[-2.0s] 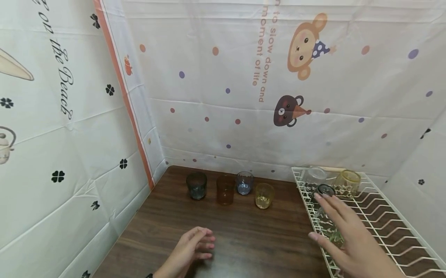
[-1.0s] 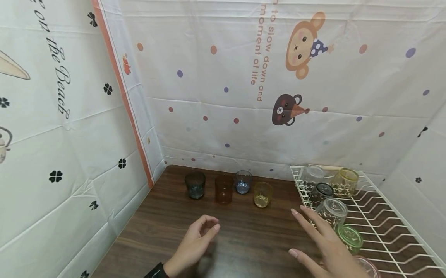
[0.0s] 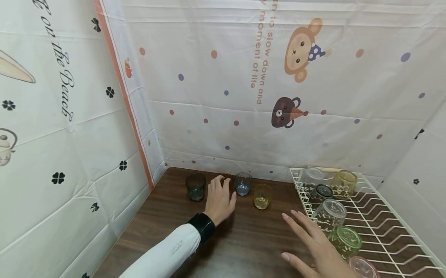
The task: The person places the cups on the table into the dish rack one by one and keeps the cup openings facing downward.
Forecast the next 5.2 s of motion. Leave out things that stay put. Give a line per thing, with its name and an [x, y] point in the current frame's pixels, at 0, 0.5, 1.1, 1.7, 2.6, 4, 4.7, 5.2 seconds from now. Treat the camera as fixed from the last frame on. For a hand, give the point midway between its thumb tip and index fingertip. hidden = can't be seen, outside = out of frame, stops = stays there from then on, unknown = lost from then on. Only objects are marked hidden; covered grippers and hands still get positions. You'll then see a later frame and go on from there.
amber-brown glass cup: hidden hidden hidden hidden [223, 189] [257, 226] [261, 241] [261, 244]
left hand: [234, 186] [236, 180] [236, 182] [236, 182] [235, 182] [255, 217] [266, 230] [266, 233]
right hand: [285, 238] [283, 241] [278, 243] [278, 244] [282, 244] [267, 235] [262, 236] [260, 238]

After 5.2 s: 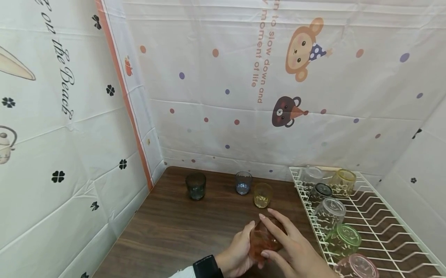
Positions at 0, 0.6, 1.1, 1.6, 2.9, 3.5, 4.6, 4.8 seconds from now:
amber-brown glass cup: [263, 242] [265, 242] [266, 242] [270, 243] [373, 184] [361, 198] [359, 196] [357, 194]
left hand: [267, 232] [268, 235] [270, 236] [276, 237] [216, 213] [220, 228] [228, 240] [228, 240]
right hand: [262, 236] [264, 237] [266, 240] [270, 241] [383, 176] [365, 198] [365, 196] [362, 195]

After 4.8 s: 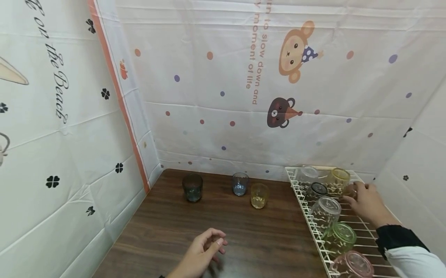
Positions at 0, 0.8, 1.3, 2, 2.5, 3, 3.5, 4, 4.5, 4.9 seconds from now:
left hand: [226, 241] [227, 242] [227, 242] [226, 242] [227, 242] [223, 239] [216, 223] [206, 192] [204, 177] [204, 181]
right hand: [356, 193] [355, 188] [355, 188] [355, 188] [355, 187] [359, 179] [354, 172] [321, 206] [282, 240] [275, 250]

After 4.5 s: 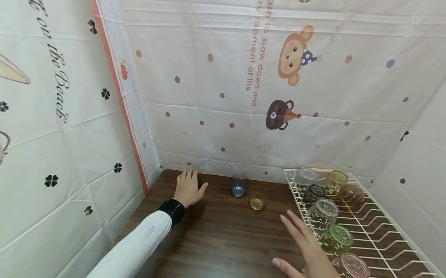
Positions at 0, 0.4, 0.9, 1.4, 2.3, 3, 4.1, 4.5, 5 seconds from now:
dark smoky-grey glass cup: hidden hidden hidden hidden hidden [221, 203] [254, 245] stops
left hand: [203, 178] [203, 182] [203, 182] [203, 182] [202, 183] [219, 188] [261, 237] [263, 241] [263, 242]
right hand: [280, 241] [273, 251] [271, 252] [271, 253] [270, 251] [272, 240] [254, 241] stops

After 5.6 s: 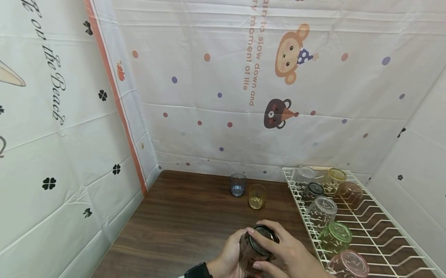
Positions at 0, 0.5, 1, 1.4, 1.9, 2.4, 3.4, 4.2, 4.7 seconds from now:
dark smoky-grey glass cup: [256, 248] [265, 238] [299, 214] [333, 200] [362, 200] [361, 214] [357, 213] stops
left hand: [264, 239] [257, 229] [243, 228] [236, 225] [234, 231] [235, 235] [241, 254] stops
right hand: [252, 249] [264, 239] [302, 211] [338, 196] [367, 191] [362, 205] [360, 204] stops

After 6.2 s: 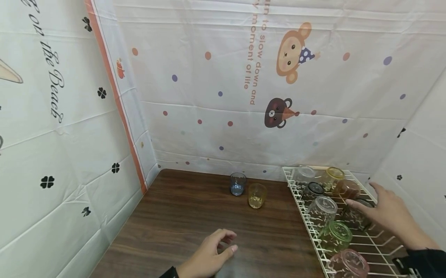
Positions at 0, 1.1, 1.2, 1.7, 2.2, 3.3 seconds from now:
left hand: [239, 245] [261, 191] [263, 191] [270, 194] stops
right hand: [366, 193] [287, 231] [281, 236] [265, 249] [267, 251] [273, 251]

